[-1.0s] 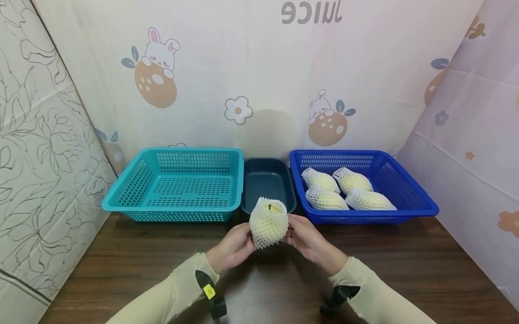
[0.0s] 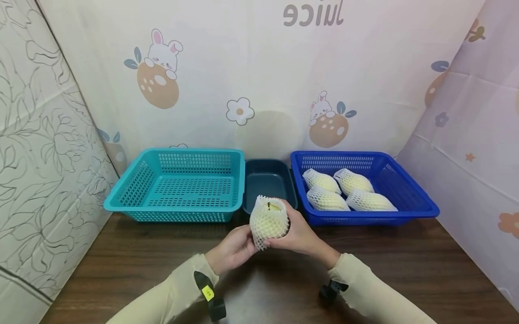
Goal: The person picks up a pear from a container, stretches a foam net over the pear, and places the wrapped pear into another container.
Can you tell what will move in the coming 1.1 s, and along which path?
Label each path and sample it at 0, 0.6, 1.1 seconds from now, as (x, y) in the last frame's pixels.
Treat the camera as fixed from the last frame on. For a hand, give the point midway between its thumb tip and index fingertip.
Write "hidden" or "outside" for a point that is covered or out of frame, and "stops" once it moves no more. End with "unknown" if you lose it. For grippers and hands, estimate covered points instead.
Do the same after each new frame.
yellow pear in white foam net: (268, 222) (298, 183) (347, 144)
left hand: (267, 220) (254, 210) (231, 206)
right hand: (274, 222) (305, 182) (354, 146)

